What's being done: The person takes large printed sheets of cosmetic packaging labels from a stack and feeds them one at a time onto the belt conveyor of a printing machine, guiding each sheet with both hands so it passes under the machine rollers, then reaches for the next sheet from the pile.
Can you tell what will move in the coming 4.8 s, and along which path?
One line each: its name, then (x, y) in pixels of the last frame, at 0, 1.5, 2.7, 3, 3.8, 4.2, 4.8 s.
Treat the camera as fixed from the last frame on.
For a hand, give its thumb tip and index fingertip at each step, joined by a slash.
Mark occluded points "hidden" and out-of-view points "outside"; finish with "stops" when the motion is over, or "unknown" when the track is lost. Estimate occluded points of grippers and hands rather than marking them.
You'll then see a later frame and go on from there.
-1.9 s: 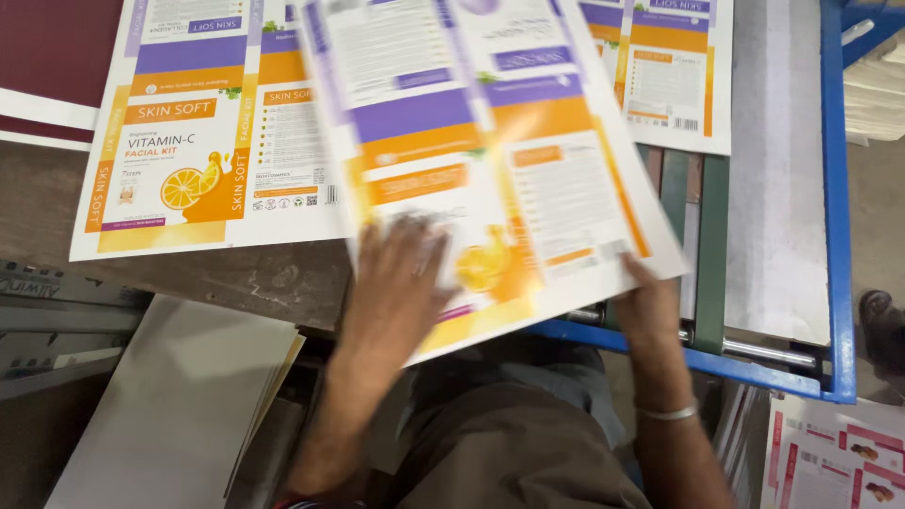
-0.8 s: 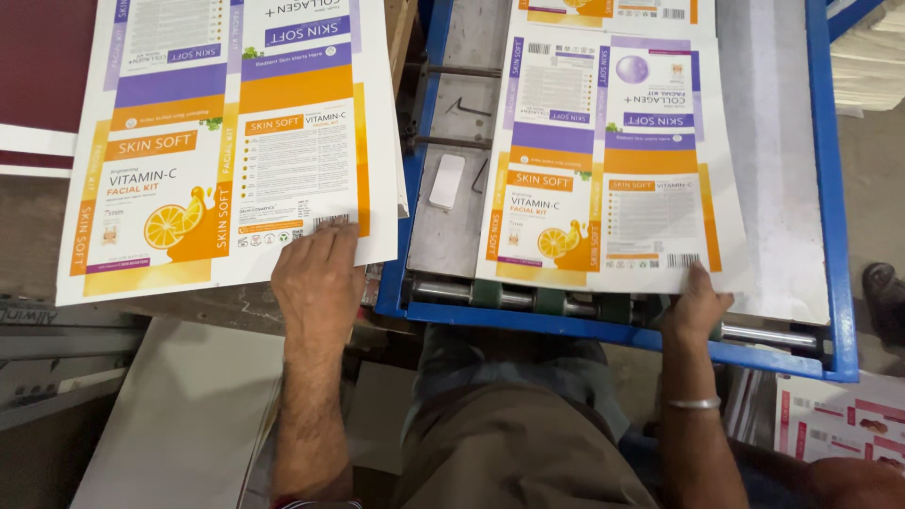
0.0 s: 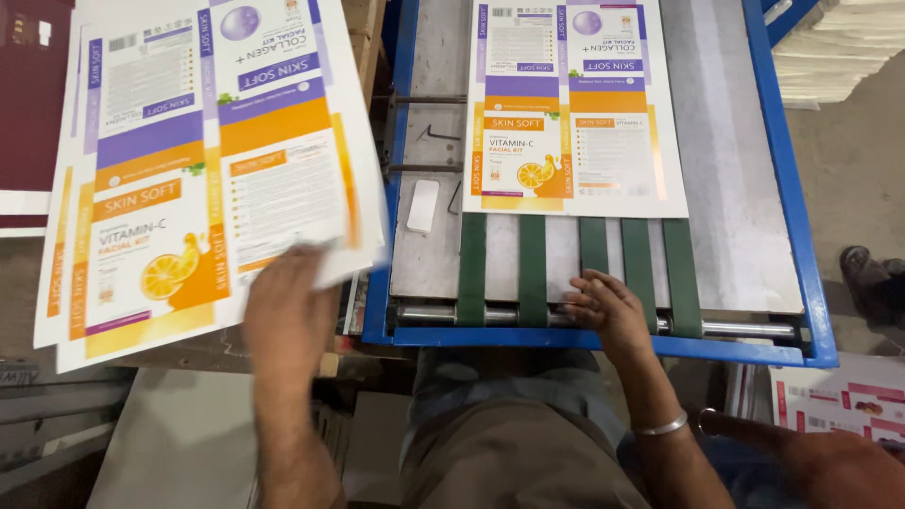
printed packaging sheet: (212, 148) (529, 218) (518, 117) (518, 117) (518, 117) (518, 117) hidden
printed packaging sheet: (59, 240) (153, 174) (226, 189) (287, 234) (501, 267) (503, 236) (477, 184)
printed packaging sheet: hidden hidden (37, 236) (37, 236) (164, 233) (192, 193) (200, 181)
left hand: (321, 285)/(320, 250) (301, 277)/(301, 262) (402, 311)/(399, 267) (480, 375)/(464, 318) (325, 296)/(319, 271) (325, 285)/(320, 264) (331, 284)/(324, 259)
right hand: (596, 281)/(584, 271) (635, 327)/(645, 308) (525, 302)/(505, 284) (519, 300)/(507, 287) (668, 331)/(679, 311) (669, 320)/(679, 304) (597, 282)/(585, 277)

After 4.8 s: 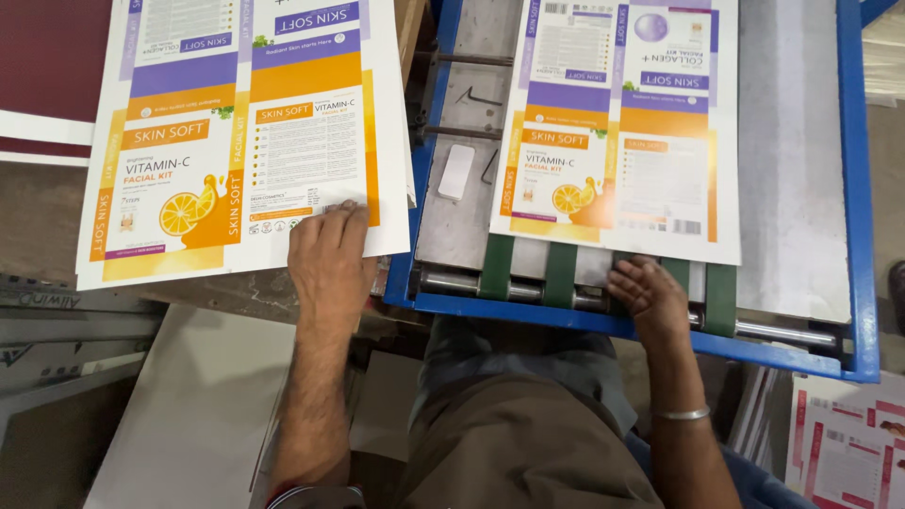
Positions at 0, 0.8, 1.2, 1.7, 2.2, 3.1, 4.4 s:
printed packaging sheet: (243, 96) (389, 167) (590, 158) (597, 215) (602, 174) (575, 88) (575, 88)
printed packaging sheet: hidden (174, 150) (174, 150) (247, 115) (247, 109) (243, 113) (612, 199)
printed packaging sheet: hidden hidden hidden hidden hidden (365, 190) (242, 116)
left hand: (369, 233)/(365, 205) (509, 316)/(490, 257) (387, 238)/(373, 202) (372, 236)/(374, 218) (371, 240)/(373, 220) (319, 220)/(315, 197) (357, 240)/(361, 212)
right hand: (648, 258)/(633, 252) (596, 255)/(587, 235) (740, 256)/(749, 243) (724, 345)/(732, 325) (724, 272)/(733, 273) (627, 268)/(612, 254) (708, 318)/(725, 295)

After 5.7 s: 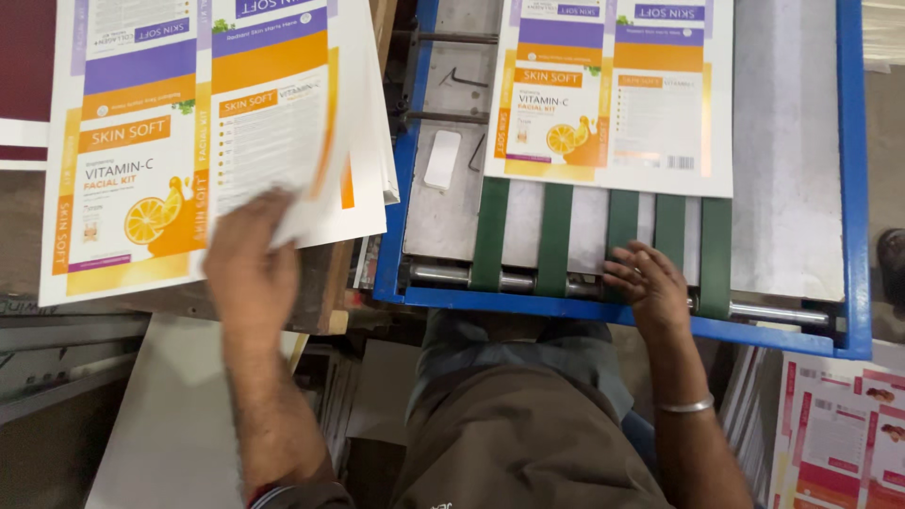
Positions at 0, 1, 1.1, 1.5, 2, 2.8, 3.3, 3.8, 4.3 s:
printed packaging sheet: (209, 99) (620, 94) (637, 116) (606, 179) (607, 126) (591, 77) (591, 77) (591, 77) hidden
printed packaging sheet: (356, 191) (356, 191) (202, 120) (206, 111) (200, 113) (346, 130) (583, 111) (608, 166) (611, 153)
printed packaging sheet: hidden hidden hidden hidden hidden (116, 165) (116, 165) (205, 114) (213, 87)
left hand: (292, 226)/(296, 186) (345, 222)/(347, 178) (341, 224)/(347, 185) (347, 235)/(348, 198) (343, 241)/(345, 209) (505, 281)/(497, 226) (360, 224)/(349, 180) (341, 231)/(342, 196) (341, 234)/(342, 197)
right hand: (642, 249)/(632, 238) (730, 218)/(753, 200) (743, 234)/(767, 219) (707, 313)/(723, 295) (702, 218)/(715, 204) (541, 260)/(522, 226) (708, 225)/(731, 197) (715, 295)/(736, 273) (715, 275)/(733, 259)

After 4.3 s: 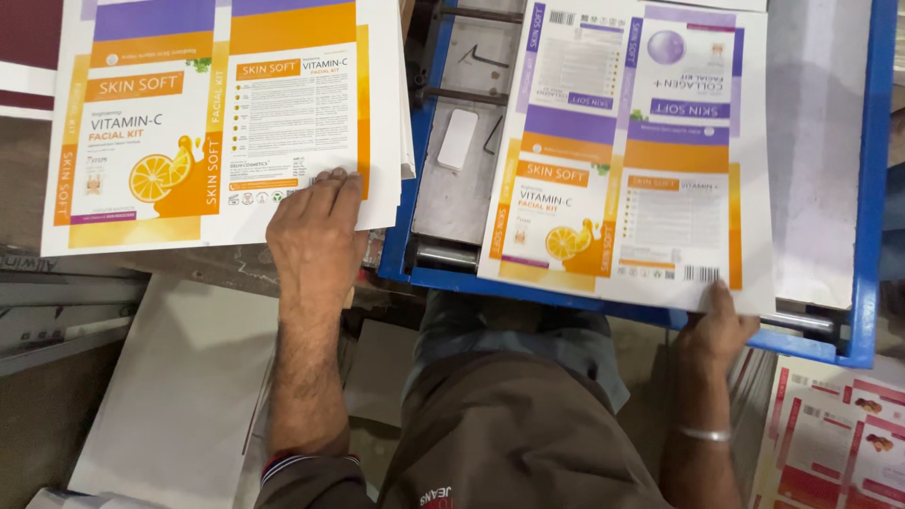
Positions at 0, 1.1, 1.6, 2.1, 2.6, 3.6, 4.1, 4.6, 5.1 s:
printed packaging sheet: (625, 148) (643, 41) (643, 41) (643, 41) (643, 41) hidden hidden hidden hidden
printed packaging sheet: (226, 64) (344, 116) (597, 111) (616, 179) (639, 175) (721, 137) (721, 137) (721, 137) hidden
printed packaging sheet: hidden (124, 153) (124, 153) (240, 98) (243, 68) (253, 63) (368, 146) (605, 160) (624, 205)
printed packaging sheet: hidden hidden hidden hidden hidden hidden (148, 112) (148, 112) (247, 83)
left hand: (351, 220)/(355, 183) (543, 279)/(534, 221) (368, 198)/(367, 156) (379, 213)/(370, 181) (372, 212)/(366, 174) (373, 216)/(372, 173) (520, 286)/(520, 240) (417, 238)/(382, 183) (365, 187)/(359, 162)
right hand: (722, 275)/(739, 261) (565, 233)/(548, 206) (740, 221)/(760, 199) (723, 294)/(746, 272) (715, 279)/(730, 264) (641, 280)/(629, 266) (542, 272)/(521, 247) (734, 257)/(742, 237) (729, 328)/(738, 313)

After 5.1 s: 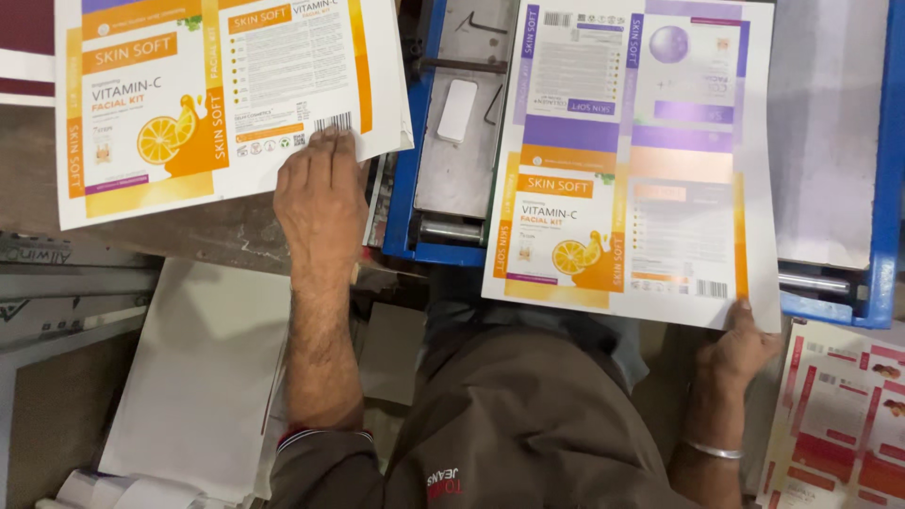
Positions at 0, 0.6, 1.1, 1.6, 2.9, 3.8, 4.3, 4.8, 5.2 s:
printed packaging sheet: (629, 158) (618, 40) outside outside hidden hidden hidden hidden hidden
printed packaging sheet: (219, 49) (220, 26) (220, 17) (354, 37) (669, 59) outside stops
printed packaging sheet: hidden hidden hidden (127, 73) (226, 1) (224, 22) (472, 10) (665, 47) (635, 111)
left hand: (354, 159)/(346, 132) (352, 183)/(349, 162) (347, 182)/(348, 150) (530, 217)/(529, 183) (355, 179)/(358, 122) (336, 142)/(331, 93) (485, 207)/(462, 145) (372, 138)/(376, 111) (360, 146)/(370, 124)
right hand: (745, 292)/(755, 276) (705, 189)/(695, 180) (649, 249)/(636, 236) (566, 200)/(538, 178) (757, 223)/(770, 204) (643, 188)/(625, 175) (666, 155)/(665, 130) (782, 179)/(808, 157) (742, 268)/(763, 243)

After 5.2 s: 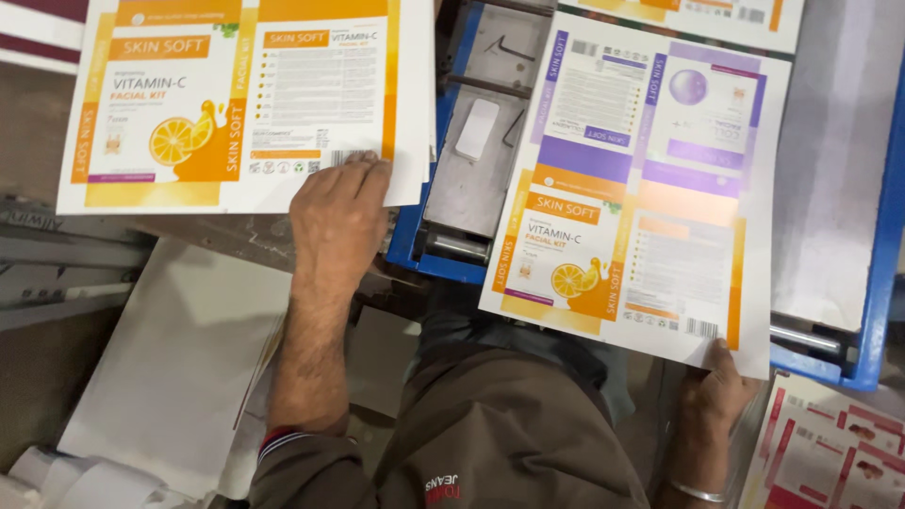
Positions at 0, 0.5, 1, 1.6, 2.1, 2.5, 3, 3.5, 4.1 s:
printed packaging sheet: (633, 191) (649, 128) (680, 64) (680, 64) (680, 64) (680, 64) hidden hidden hidden
printed packaging sheet: (243, 49) (252, 37) (250, 37) (426, 71) (649, 115) (656, 168) (663, 121) (665, 52) (665, 52)
printed packaging sheet: hidden hidden (393, 124) (393, 124) (393, 124) (249, 40) (257, 21) (256, 18) (402, 57)
left hand: (369, 181)/(383, 163) (378, 198)/(382, 169) (322, 166)/(325, 128) (545, 276)/(551, 227) (383, 173)/(392, 132) (378, 177)/(386, 152) (372, 177)/(384, 152) (368, 202)/(379, 152) (543, 275)/(545, 218)
right hand: (720, 334)/(742, 313) (716, 241)/(719, 224) (668, 269)/(653, 256) (577, 252)/(558, 219) (759, 244)/(783, 222) (741, 309)/(764, 287) (745, 262)/(760, 249) (679, 255)/(663, 243) (552, 241)/(543, 224)

